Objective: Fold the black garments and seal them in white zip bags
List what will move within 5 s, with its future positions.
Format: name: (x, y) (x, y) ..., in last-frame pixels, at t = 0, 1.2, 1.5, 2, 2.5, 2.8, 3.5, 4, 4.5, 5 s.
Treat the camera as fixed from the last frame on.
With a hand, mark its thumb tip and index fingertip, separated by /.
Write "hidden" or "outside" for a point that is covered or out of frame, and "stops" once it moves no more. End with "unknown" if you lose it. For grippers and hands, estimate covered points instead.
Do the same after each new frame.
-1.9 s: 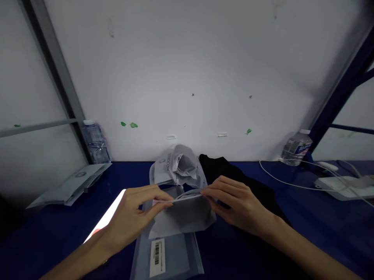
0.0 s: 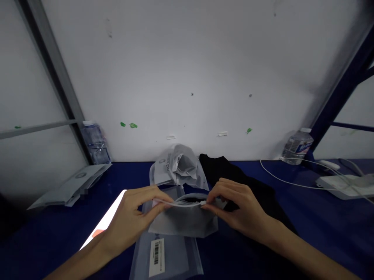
left hand: (171, 201)/(174, 205) (173, 210)/(176, 202) (173, 209)/(176, 210) (167, 201)/(170, 204) (164, 196)/(165, 200) (165, 196)/(166, 199) (168, 202)/(173, 206) (167, 198)/(170, 203) (167, 204)/(172, 206) (166, 199)/(169, 204)
right hand: (205, 205)/(209, 206) (200, 210)/(199, 210) (201, 209)/(202, 209) (206, 203)/(207, 203) (211, 194)/(213, 195) (211, 196)/(211, 195) (214, 213)/(213, 206) (208, 224)/(211, 210) (210, 233)/(212, 215) (217, 229)/(216, 213)

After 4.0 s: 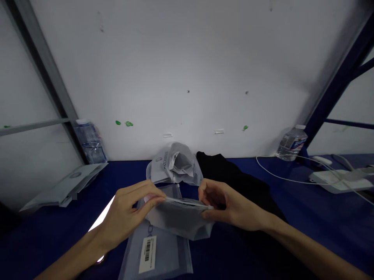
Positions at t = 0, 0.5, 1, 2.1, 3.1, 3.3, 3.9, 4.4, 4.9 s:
white zip bag with black garment inside: (180, 217) (179, 219) (180, 217) (176, 183) (168, 158) (169, 156) (165, 155) stops
black garment: (251, 190) (251, 190) (251, 190) (251, 190) (251, 190) (251, 190) (251, 190) (247, 210) (240, 214)
left hand: (162, 196)/(165, 201) (162, 202)/(167, 204) (161, 196)/(164, 202) (140, 179)/(142, 161) (157, 168)/(165, 151) (160, 170)/(168, 149) (159, 169)/(162, 154) (163, 204)/(138, 222) (168, 210)/(146, 225)
right hand: (203, 220)/(206, 206) (205, 229)/(207, 211) (212, 225)/(211, 209) (194, 180)/(199, 189) (180, 170)/(176, 163) (192, 178)/(189, 176) (218, 178)/(217, 173) (224, 193)/(223, 190) (221, 208)/(219, 190)

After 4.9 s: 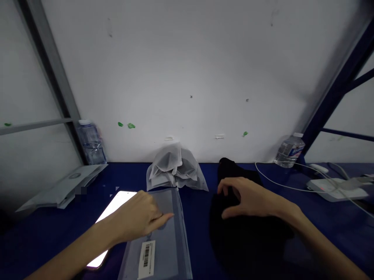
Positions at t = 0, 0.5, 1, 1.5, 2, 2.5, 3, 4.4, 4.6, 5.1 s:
black garment: (245, 222) (235, 217) (214, 225) (214, 222) (204, 230) (205, 222) (210, 204) (205, 216) (207, 215) hidden
left hand: (170, 215)/(148, 230) (173, 230)/(147, 238) (170, 229)/(143, 236) (168, 210)/(142, 228) (161, 204)/(141, 221) (162, 248)/(164, 242) (156, 187)/(155, 192) (157, 186)/(162, 189) (156, 180)/(161, 181) (145, 168)/(147, 167)
right hand: (222, 214)/(220, 195) (215, 192)/(217, 199) (212, 209)/(207, 199) (209, 211)/(216, 213) (214, 204)/(209, 195) (238, 233)/(235, 228) (233, 173)/(232, 175) (240, 200)/(231, 196) (236, 185)/(228, 184) (246, 164)/(243, 163)

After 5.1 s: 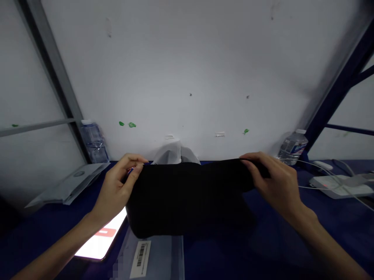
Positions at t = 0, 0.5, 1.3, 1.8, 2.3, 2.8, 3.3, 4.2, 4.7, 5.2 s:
black garment: (192, 198) (194, 206) (196, 207) (199, 212) (199, 213) (199, 208) (200, 209) (198, 205) (198, 208) (197, 204)
left hand: (144, 164)/(146, 164) (150, 191)/(152, 183) (153, 175)/(155, 182) (168, 214)/(168, 204) (171, 253)/(173, 238) (159, 191)/(168, 193) (163, 197)/(170, 196) (150, 199)/(156, 202) (173, 208)/(161, 201) (171, 199)/(153, 197)
right hand: (243, 160)/(241, 159) (233, 165)/(236, 165) (235, 172)/(241, 174) (232, 178)/(238, 183) (229, 178)/(235, 183) (235, 170)/(239, 172) (237, 168)/(241, 170) (237, 181)/(239, 181) (234, 173)/(236, 175) (240, 172)/(240, 174)

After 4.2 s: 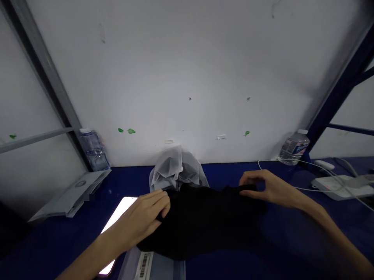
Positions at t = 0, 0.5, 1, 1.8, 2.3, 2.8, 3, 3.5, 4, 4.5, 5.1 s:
black garment: (203, 219) (203, 222) (201, 220) (200, 223) (197, 220) (202, 222) (202, 221) (200, 222) (198, 211) (212, 204) (196, 217)
left hand: (154, 214)/(160, 219) (178, 226)/(165, 218) (174, 214)/(157, 214) (167, 233)/(163, 232) (162, 199)/(167, 196) (183, 243)/(181, 232) (181, 237)/(180, 227) (167, 212)/(169, 215) (161, 186)/(157, 188) (160, 177)/(152, 177) (162, 182)/(160, 180)
right hand: (241, 193)/(243, 191) (238, 183)/(239, 185) (244, 185)/(244, 185) (240, 189)/(241, 191) (242, 180)/(240, 179) (240, 183)/(238, 182) (240, 184)/(238, 183) (248, 178)/(247, 175) (254, 168)/(252, 167) (274, 151)/(269, 151) (249, 165)/(249, 165)

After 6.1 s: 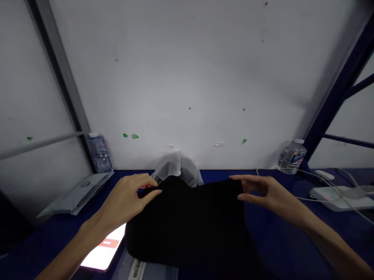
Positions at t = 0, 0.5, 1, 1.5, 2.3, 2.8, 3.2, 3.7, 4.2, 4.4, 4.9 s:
black garment: (189, 226) (203, 201) (197, 226) (198, 224) (195, 225) (193, 221) (195, 219) stops
left hand: (160, 189)/(157, 191) (156, 167)/(150, 169) (164, 178)/(165, 175) (156, 182)/(157, 183) (139, 209)/(140, 214) (151, 211)/(152, 196) (146, 197)/(142, 200) (144, 195)/(136, 200) (139, 198)/(135, 198) (146, 203)/(148, 190) (144, 207)/(144, 208)
right hand: (237, 190)/(231, 177) (263, 157)/(260, 155) (239, 167)/(239, 166) (249, 176)/(250, 174) (194, 254)/(204, 244) (199, 228)/(213, 233) (201, 224)/(218, 232) (205, 219)/(225, 231) (204, 227)/(226, 236) (204, 246)/(206, 226) (220, 236)/(211, 229)

